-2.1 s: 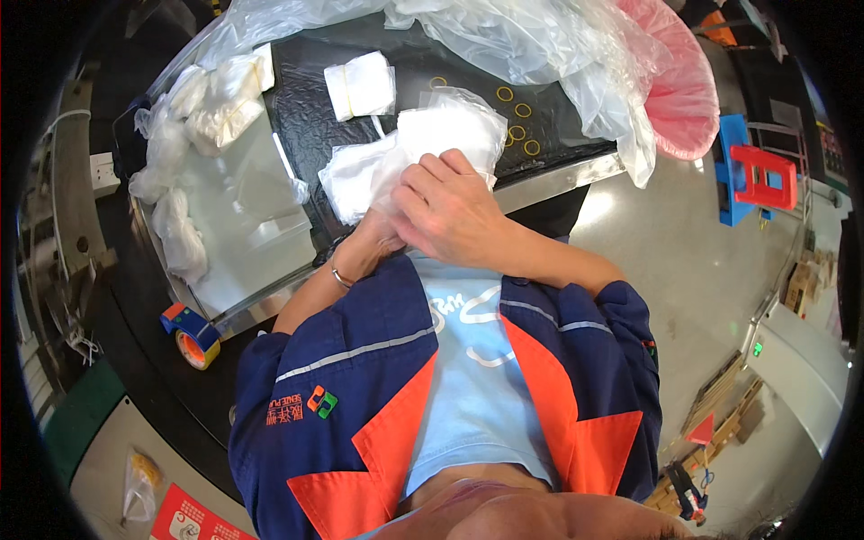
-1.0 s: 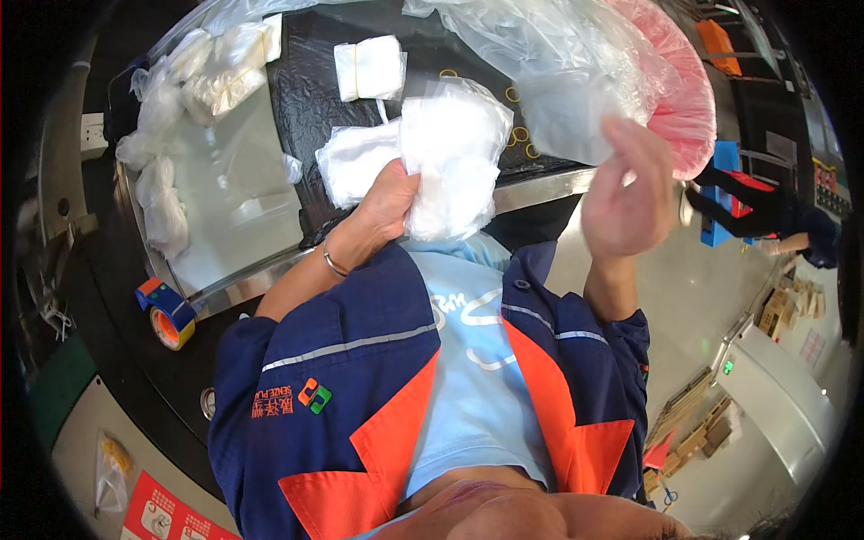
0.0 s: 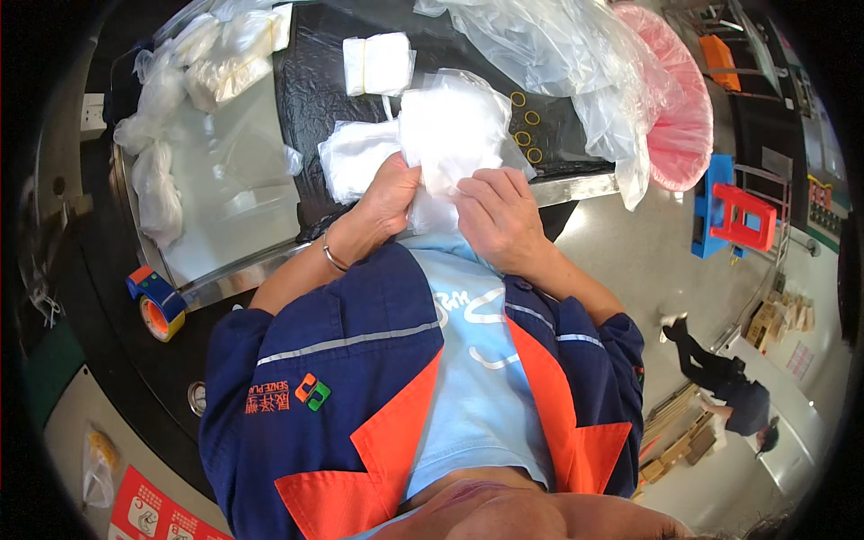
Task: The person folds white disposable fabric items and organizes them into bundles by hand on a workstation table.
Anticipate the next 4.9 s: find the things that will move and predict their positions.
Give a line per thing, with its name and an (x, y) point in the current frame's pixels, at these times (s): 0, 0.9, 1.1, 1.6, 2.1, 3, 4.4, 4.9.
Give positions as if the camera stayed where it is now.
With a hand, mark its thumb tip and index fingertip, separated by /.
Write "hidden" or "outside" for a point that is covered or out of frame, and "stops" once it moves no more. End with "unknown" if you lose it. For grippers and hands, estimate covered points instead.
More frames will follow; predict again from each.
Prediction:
stack of thin white bags: (452, 148) (456, 155) (457, 157) (456, 163) (461, 176) (448, 153) (455, 168) (458, 170)
left hand: (442, 159)/(452, 152) (445, 163)/(455, 155) (447, 172)/(455, 161) (412, 150)/(447, 152) (456, 194)/(462, 165) (445, 169)/(448, 151) (441, 154)/(453, 149) (458, 183)/(460, 159)
right hand: (466, 218)/(462, 200) (496, 183)/(499, 176) (500, 173)/(503, 164) (508, 161)/(509, 151) (508, 135)/(506, 129) (483, 196)/(474, 181) (502, 144)/(509, 145) (498, 138)/(508, 140)

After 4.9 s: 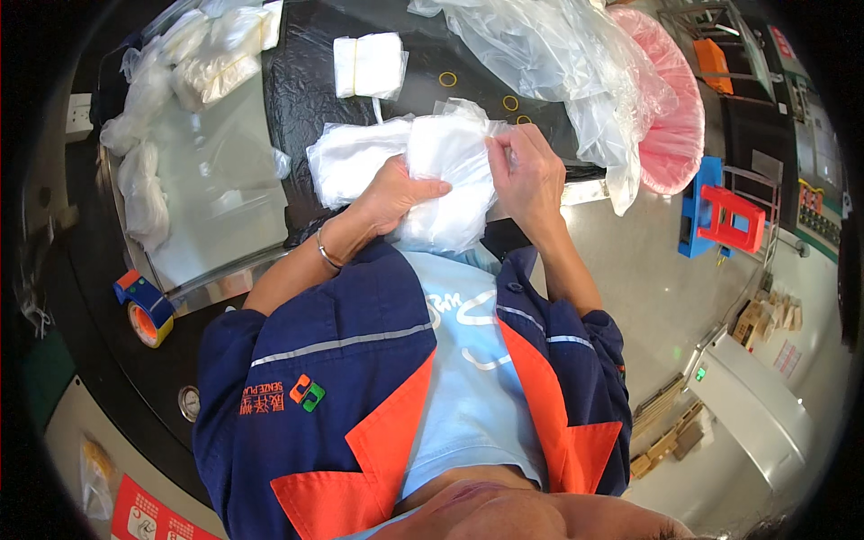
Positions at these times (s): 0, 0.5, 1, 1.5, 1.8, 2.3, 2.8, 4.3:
stack of thin white bags: (450, 175) (448, 170) (445, 174) (445, 174) (445, 182) (442, 184) (456, 189) (448, 201)
left hand: (449, 188)/(452, 163) (447, 179)/(448, 156) (446, 174)/(452, 155) (448, 182)/(451, 157) (449, 189)/(454, 163) (449, 187)/(453, 165) (453, 187)/(459, 160) (407, 151)/(449, 152)
right hand: (492, 144)/(501, 147) (519, 157)/(530, 122) (471, 162)/(482, 120) (464, 169)/(478, 123) (456, 172)/(463, 122) (461, 159)/(472, 119) (462, 179)/(444, 117) (481, 275)/(504, 268)

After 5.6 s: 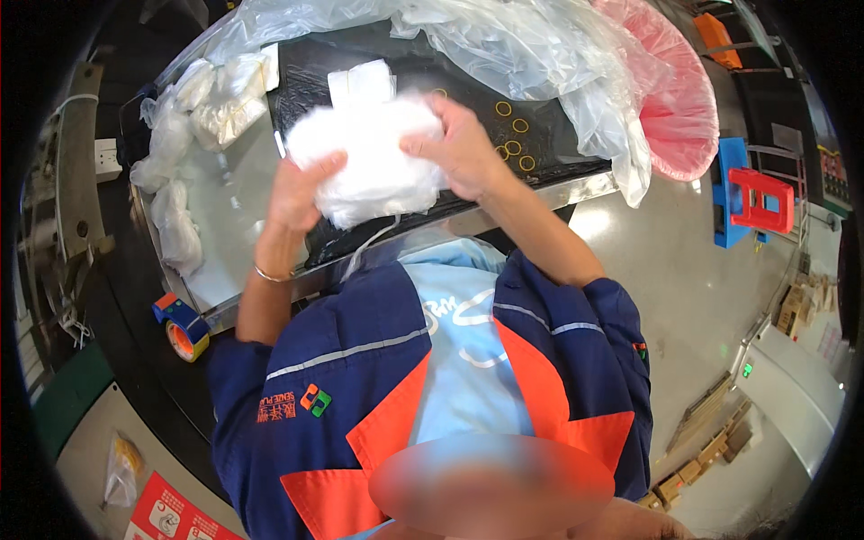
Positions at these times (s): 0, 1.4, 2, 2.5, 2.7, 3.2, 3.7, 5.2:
stack of thin white bags: (367, 146) (376, 184) stops
left hand: (344, 156)/(339, 125) (331, 165)/(329, 164) (351, 164)/(353, 163) (410, 168)/(415, 153) (402, 164)/(406, 149) (351, 135)/(352, 128) (368, 153)/(363, 151) (408, 162)/(408, 155)
right hand: (396, 147)/(393, 107) (407, 175)/(416, 148) (408, 174)/(416, 148) (409, 174)/(408, 147) (398, 179)/(399, 150) (406, 181)/(411, 151) (406, 179)/(410, 151) (412, 162)/(407, 150)

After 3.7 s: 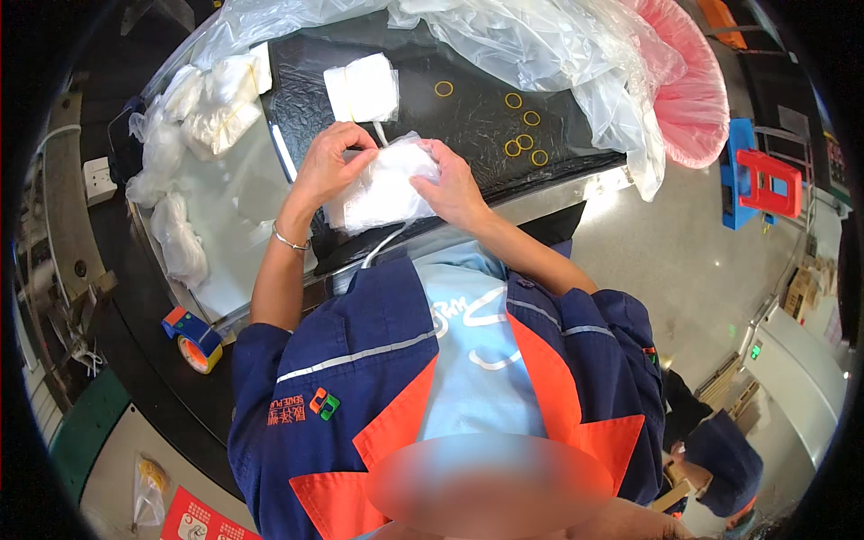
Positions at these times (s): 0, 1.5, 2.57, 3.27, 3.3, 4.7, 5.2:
left hand: (372, 154)/(367, 152) (415, 163)/(415, 157) (376, 210)/(367, 165) (395, 210)/(370, 155) (407, 212)/(380, 144) (381, 210)/(380, 195) (369, 224)/(372, 212)
right hand: (414, 179)/(416, 149) (419, 163)/(413, 148) (415, 180)/(410, 151) (414, 180)/(408, 151) (413, 180)/(408, 152) (405, 197)/(393, 169) (399, 119)/(389, 100)

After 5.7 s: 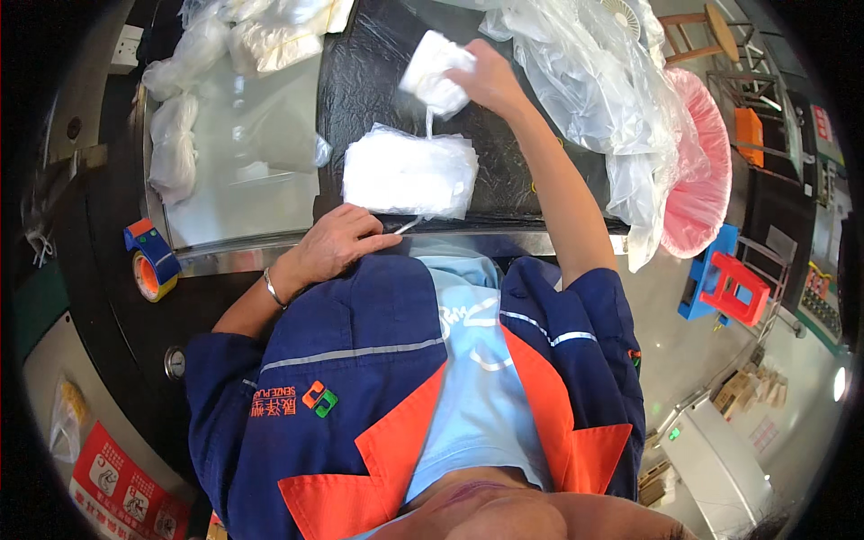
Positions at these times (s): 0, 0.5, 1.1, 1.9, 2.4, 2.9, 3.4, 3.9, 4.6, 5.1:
small folded white bundle: (439, 73) (497, 69) stops
white plastic tie strip: (408, 227) (398, 230) (400, 128) (401, 154) (405, 119) (446, 124) (418, 152) (385, 154) (406, 145) (428, 146)
yellow rubber band: (432, 69) (495, 66) stops
left hand: (371, 245)/(395, 238) (383, 242)/(396, 237) (398, 151)/(390, 152) (393, 184)/(388, 179) (407, 151)/(407, 142) (422, 129)/(417, 121) (413, 147)/(416, 141) (380, 151)/(373, 148) (395, 134)/(393, 132) (414, 144)/(415, 141)
right hand: (443, 76)/(461, 55) (411, 210)/(397, 163) (409, 206)/(398, 159) (402, 126)/(389, 117) (405, 112)/(401, 111) (461, 157)/(466, 152) (401, 189)/(402, 173) (400, 186)/(398, 175) (407, 186)/(404, 173) (430, 160)/(435, 147)

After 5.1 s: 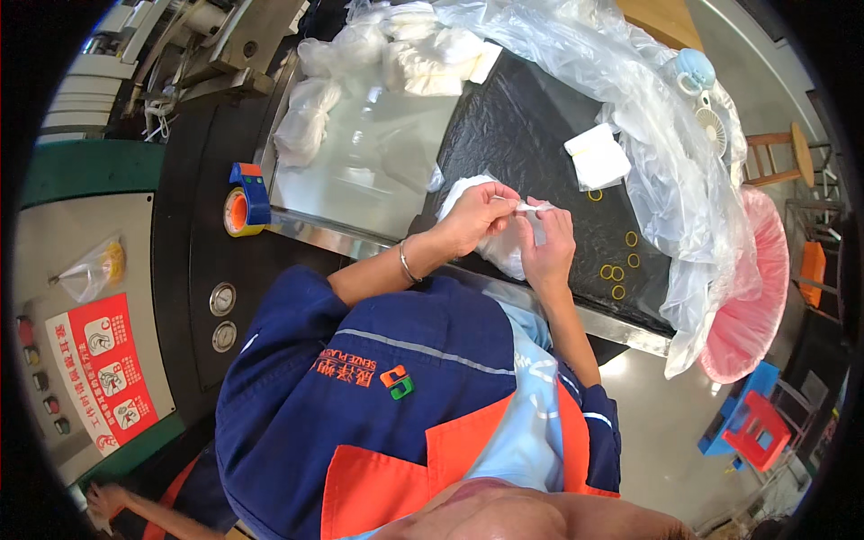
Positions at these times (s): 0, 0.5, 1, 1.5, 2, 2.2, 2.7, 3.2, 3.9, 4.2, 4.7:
small folded white bundle: (597, 158) (597, 158) (597, 158) (597, 158) (597, 158) (597, 158) (601, 169) (584, 219) (551, 204) (552, 213) (553, 226)
white plastic tie strip: (524, 208) (526, 210) (532, 220) (535, 203) (465, 266) stops
yellow rubber band: (595, 155) (595, 155) (595, 155) (595, 155) (595, 155) (594, 152) (595, 177) (595, 207) (554, 200) (548, 201) (546, 217)
left hand: (514, 201)/(515, 199) (525, 217)/(526, 209) (518, 229)/(531, 198) (461, 289)/(475, 282) (453, 325)/(477, 306) (456, 326)/(479, 310) (442, 323)/(465, 315) (469, 192)/(480, 165) (552, 203)/(555, 181) (551, 214)/(553, 203) (541, 230)/(544, 219)
right hand: (524, 219)/(531, 209) (532, 214)/(534, 207) (532, 227)/(528, 195) (558, 199)/(561, 197) (577, 205)/(583, 204) (600, 180)/(603, 171) (610, 159)/(603, 143) (588, 231)/(609, 201) (566, 221)/(571, 201) (562, 230)/(576, 222) (551, 240)/(564, 239)

